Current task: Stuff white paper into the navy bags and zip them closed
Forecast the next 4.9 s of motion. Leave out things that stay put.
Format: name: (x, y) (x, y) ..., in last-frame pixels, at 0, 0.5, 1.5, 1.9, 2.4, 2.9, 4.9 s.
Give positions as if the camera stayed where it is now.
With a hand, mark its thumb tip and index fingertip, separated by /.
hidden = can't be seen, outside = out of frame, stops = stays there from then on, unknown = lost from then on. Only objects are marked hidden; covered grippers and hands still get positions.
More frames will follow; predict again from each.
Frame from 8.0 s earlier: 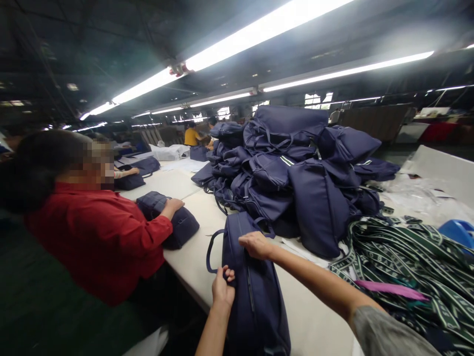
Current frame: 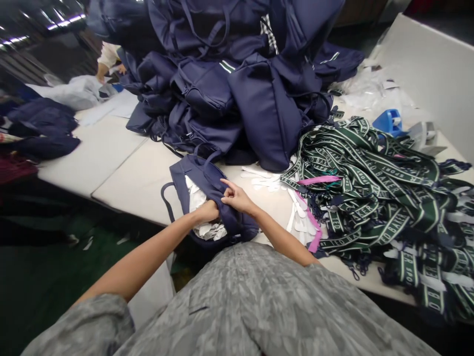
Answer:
left hand: (230, 212)/(231, 206) (226, 211)/(225, 211) (221, 229)/(226, 227) (211, 227)/(209, 223) (217, 237)/(222, 227) (211, 236)/(211, 235) (205, 240)/(205, 242)

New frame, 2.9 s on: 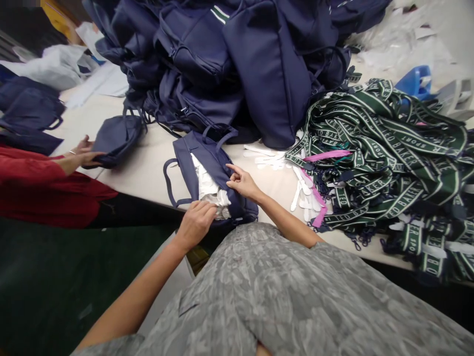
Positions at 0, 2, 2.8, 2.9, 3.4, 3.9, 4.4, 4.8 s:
crumpled white stuffing paper: (210, 190) hidden (206, 188) (207, 187) (202, 184) (205, 181) (208, 194) (208, 194)
left hand: (216, 214)/(216, 214) (211, 219)/(211, 220) (192, 206)/(187, 199) (195, 206)/(188, 198) (204, 198)/(194, 192) (201, 193)/(199, 196) (200, 193)/(203, 197) (200, 195)/(203, 198)

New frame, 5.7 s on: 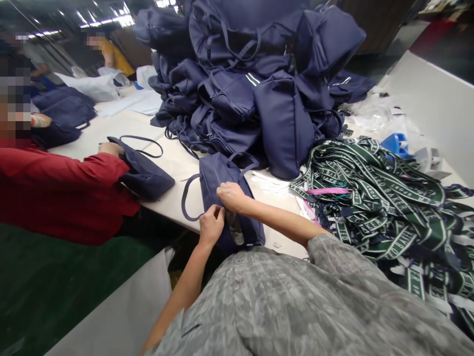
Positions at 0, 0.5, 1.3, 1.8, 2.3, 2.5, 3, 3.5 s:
navy zippered bag with handles: (230, 201) (226, 201) (229, 204) (233, 200) (236, 199) (238, 200) (238, 209) (234, 214)
left hand: (223, 210)/(224, 214) (214, 189)/(212, 185) (222, 185)/(218, 184) (226, 177)/(219, 174) (235, 181)/(230, 173) (241, 184)/(241, 172) (256, 207)/(262, 204) (244, 187)/(244, 194)
right hand: (221, 195)/(222, 196) (226, 220)/(227, 221) (245, 257)/(249, 259) (250, 255)/(247, 253) (241, 251)/(242, 257) (242, 250)/(242, 255) (241, 250)/(244, 255) (236, 253)/(240, 268)

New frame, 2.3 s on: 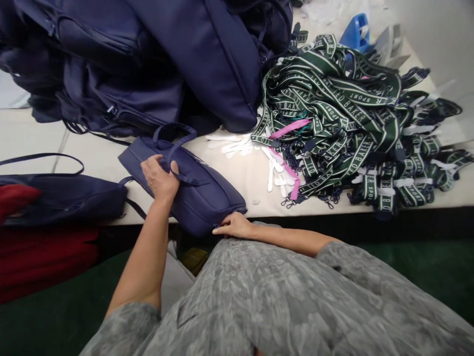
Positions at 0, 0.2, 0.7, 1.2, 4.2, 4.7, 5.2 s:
navy zippered bag with handles: (185, 185) (187, 185) (193, 195) (192, 202) (186, 190) (177, 180) (181, 175)
left hand: (174, 164)/(162, 156) (183, 165)/(176, 149) (204, 189)/(211, 181) (179, 172)/(186, 178) unknown
right hand: (212, 234)/(218, 235) (212, 233)/(217, 233) (215, 230)/(222, 231) (211, 235)/(222, 243) (202, 148)/(203, 148) (235, 151)/(229, 157) (207, 162)/(205, 164)

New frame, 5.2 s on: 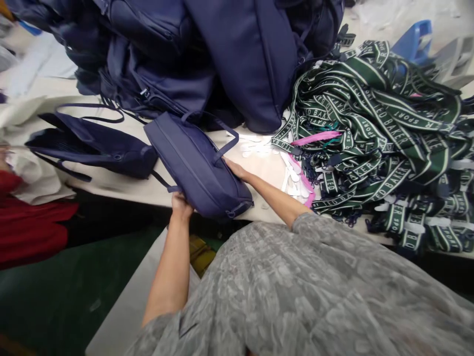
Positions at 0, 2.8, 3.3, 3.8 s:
navy zippered bag with handles: (197, 166) (206, 172) (211, 178) (215, 184)
left hand: (178, 184)/(188, 179) (148, 208)/(160, 203) unknown

